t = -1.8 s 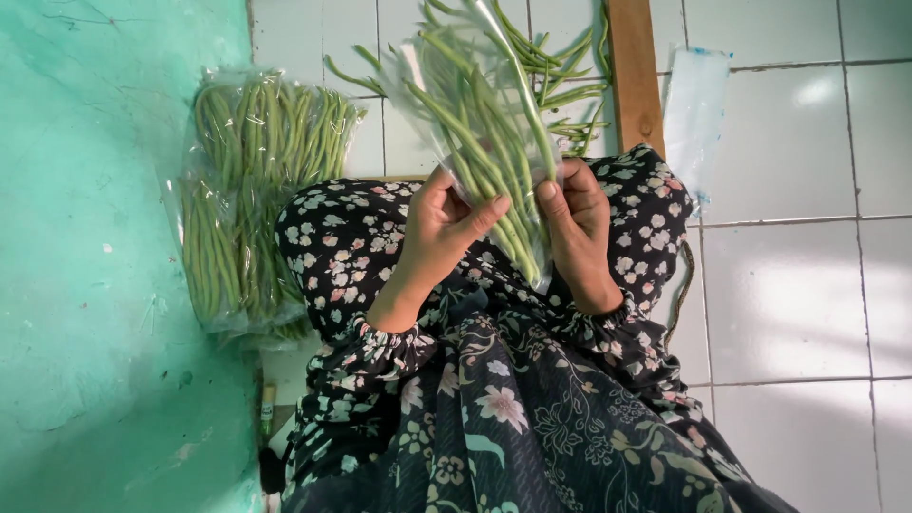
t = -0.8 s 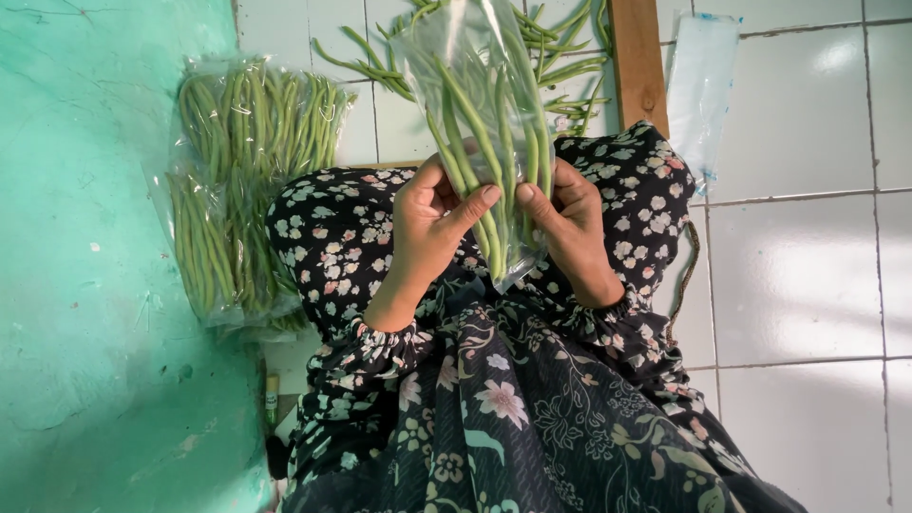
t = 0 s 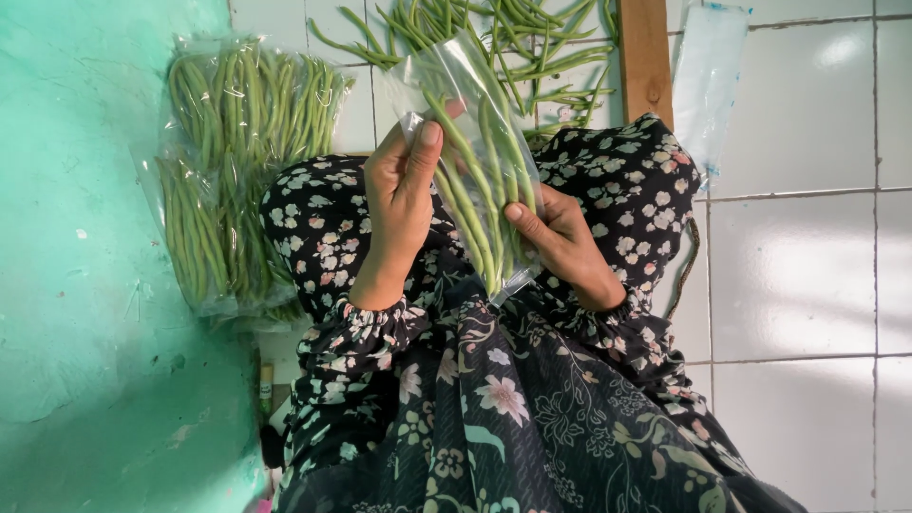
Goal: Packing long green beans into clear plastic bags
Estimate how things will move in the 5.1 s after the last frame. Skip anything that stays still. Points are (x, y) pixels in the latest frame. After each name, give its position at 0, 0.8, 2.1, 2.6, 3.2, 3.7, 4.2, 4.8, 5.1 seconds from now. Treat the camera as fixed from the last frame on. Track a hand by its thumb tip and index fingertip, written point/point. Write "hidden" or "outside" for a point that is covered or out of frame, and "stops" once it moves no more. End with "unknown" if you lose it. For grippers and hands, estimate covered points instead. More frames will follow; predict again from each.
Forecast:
clear bag filled with green beans: (470, 168) (474, 163) (448, 196) (488, 191) (531, 196) (527, 196) (547, 178) (506, 163) (526, 160)
left hand: (430, 129)/(461, 110) (440, 128)/(464, 106) (386, 139)/(401, 80) (512, 218)/(509, 209) (501, 207)/(522, 200) (504, 198)/(504, 198) (541, 243)/(533, 224) (530, 224)/(514, 204) (520, 238)/(514, 233)
right hand: (507, 206)/(507, 228) (529, 200)/(521, 237) (461, 276)/(450, 264) (531, 215)/(509, 164) (604, 153)/(574, 154) (587, 170)/(572, 157) (549, 170)/(553, 163) (512, 200)/(520, 176) (535, 179)/(533, 177)

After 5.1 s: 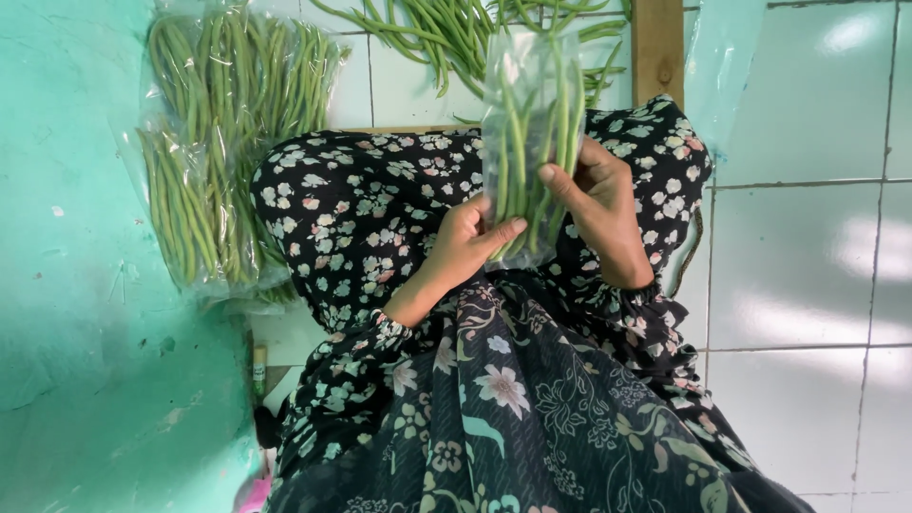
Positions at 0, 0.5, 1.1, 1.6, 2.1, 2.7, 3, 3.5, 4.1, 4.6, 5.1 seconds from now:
clear bag filled with green beans: (530, 147) (547, 136) (554, 141) (539, 140) (535, 142) (534, 115) (451, 129) (493, 139) (481, 159) (474, 180) (465, 206)
left hand: (522, 228)/(516, 222) (526, 216)/(524, 214) (517, 212)/(513, 218) (520, 213)/(519, 214) (510, 206)/(515, 214) (536, 223)/(514, 146) (453, 179)/(466, 142) (504, 201)/(505, 163) (499, 192)/(498, 185) (494, 202)/(488, 187) (433, 156)/(440, 147)
right hand: (539, 167)/(537, 165) (539, 180)/(537, 180) (517, 205)/(525, 206) (520, 201)/(526, 201) (544, 181)/(533, 201) (515, 188)/(517, 174) (489, 222)/(478, 203) (517, 199)/(514, 177) (501, 211)/(505, 186) (493, 220)/(500, 201) (488, 235)/(499, 230)

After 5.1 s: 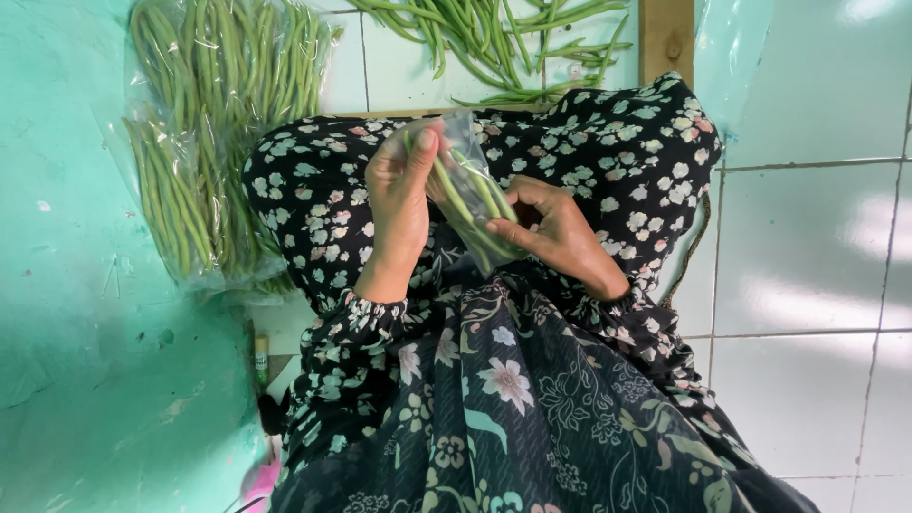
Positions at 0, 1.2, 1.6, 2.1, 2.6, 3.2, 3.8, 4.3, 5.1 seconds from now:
clear bag filled with green beans: (463, 192) (469, 151) (472, 154) (527, 205) (591, 171) (571, 176) (549, 169) (327, 173) (179, 203)
left hand: (429, 141)/(437, 131) (448, 146)/(476, 117) (437, 145)/(472, 121) (511, 207)/(531, 187) (519, 230)/(536, 201) (561, 256)/(558, 195) (509, 239)/(510, 184) (326, 249)/(300, 212) (222, 252)/(206, 231)
right hand: (487, 222)/(498, 217) (487, 217)/(490, 199) (487, 219)/(488, 193) (555, 157)/(539, 152) (676, 126)/(651, 79) (627, 120)/(596, 129) (621, 102)/(604, 118) (372, 79)/(352, 98) (237, 218)/(180, 186)

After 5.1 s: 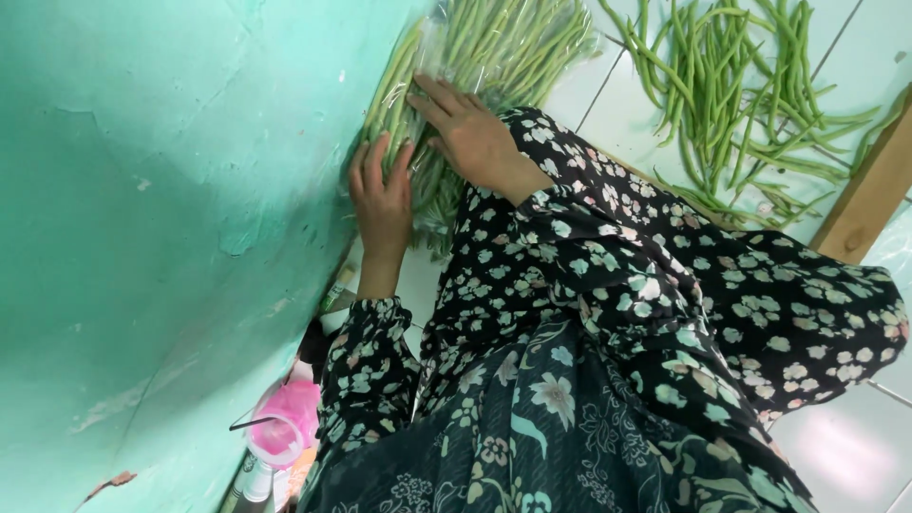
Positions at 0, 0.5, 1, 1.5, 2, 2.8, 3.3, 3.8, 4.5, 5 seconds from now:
stack of bluish clear plastic bags: (895, 249) (895, 249) (895, 249) (895, 249) (895, 249) (895, 249) outside outside outside outside
left hand: (402, 167)/(409, 144) (488, 171)/(489, 144) (620, 205)/(618, 187) (896, 353)/(907, 330) (894, 343)/(899, 324) (901, 340)/(902, 324) (897, 339)/(900, 323) (857, 332)/(897, 309) (837, 324)/(870, 302) (851, 326)/(881, 306)
right hand: (429, 145)/(407, 93) (596, 176)/(596, 157) outside (802, 325)/(821, 322) (803, 323)/(834, 320) (807, 327)/(838, 330) (861, 320)/(869, 320) (832, 316)/(837, 320) (850, 308)/(843, 316) (854, 308)/(845, 312)

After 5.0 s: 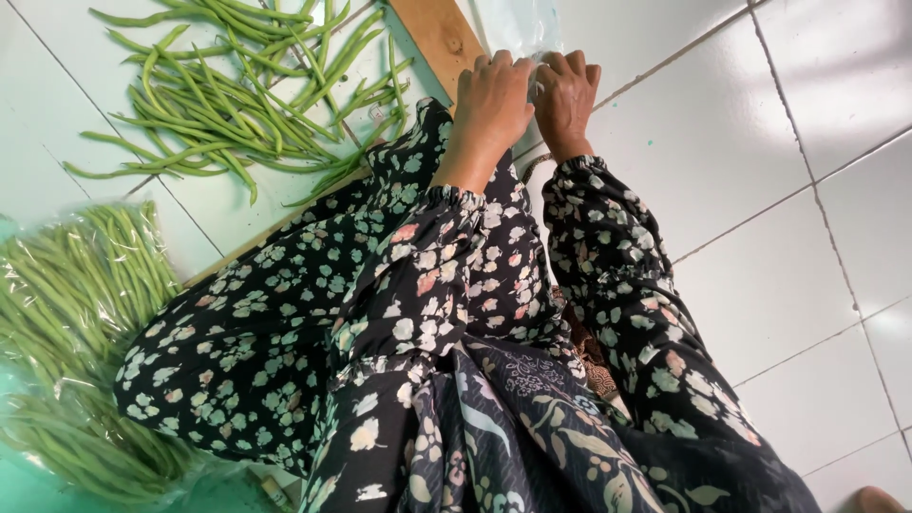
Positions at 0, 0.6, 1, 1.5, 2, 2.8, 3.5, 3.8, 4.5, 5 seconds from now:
single empty clear plastic bag: hidden (547, 60) (543, 99) (504, 78) (501, 82) (501, 83) (499, 66) (489, 61) (488, 57) (340, 107)
stack of bluish clear plastic bags: (517, 26) (508, 33) (487, 58) (487, 58) (510, 67) (529, 82) (493, 49) (480, 39) (512, 41) (492, 34)
left hand: (532, 105)/(525, 67) (539, 84)/(524, 95) (525, 32)/(555, 81) (479, 42)/(454, 21) (474, 53)/(461, 11) (469, 49)/(472, 8) (466, 42)/outside (459, 42)/outside (459, 35)/outside (338, 98)/(286, 43)
right hand: (538, 70)/(538, 80) (590, 68)/(593, 73) (542, 102)/(548, 108) (580, 120)/(585, 115) (526, 115)/(530, 78) (621, 104)/(614, 111) (531, 123)/(514, 84) (516, 77)/(515, 68) (509, 123)/(512, 86) (512, 122)/(515, 82)

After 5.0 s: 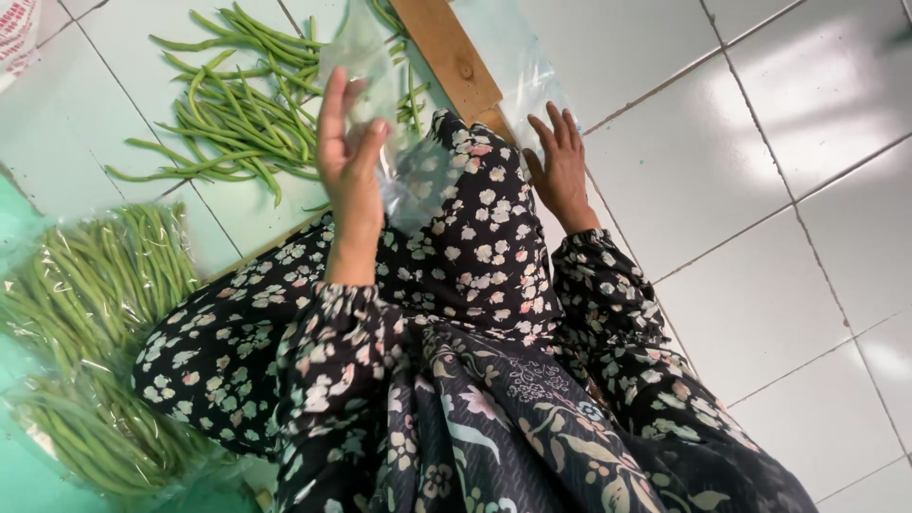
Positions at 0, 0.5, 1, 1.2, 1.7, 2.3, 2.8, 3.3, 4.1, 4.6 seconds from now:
single empty clear plastic bag: (382, 128) (374, 244) (336, 278) (317, 311) (282, 324) (185, 207) (242, 228) (203, 232) (209, 223) (234, 233)
pile of loose green beans: (256, 103) (256, 103) (256, 103) (256, 103) (256, 103) (256, 103) (256, 103) (279, 126) stops
single long green bean: hidden hidden hidden hidden hidden hidden hidden hidden (288, 76) (273, 57)
left hand: (381, 120)/(340, 72) (379, 265)/(350, 223) (340, 329)/(311, 296) (298, 320)/(292, 284) (271, 317)/(261, 313) (164, 208)/(153, 218) (229, 246)/(228, 240) (203, 249)/(200, 245) (198, 249)/(208, 237) (218, 255)/(216, 243)
right hand: (526, 152)/(531, 117) (372, 216)/(359, 192) (333, 234)/(335, 233) (309, 282)/(312, 280) (308, 281)/(300, 260) (213, 200)/(207, 201) (282, 154)/(279, 145) (260, 186)/(252, 128) (304, 115)/(300, 102) (287, 88)/(292, 88)

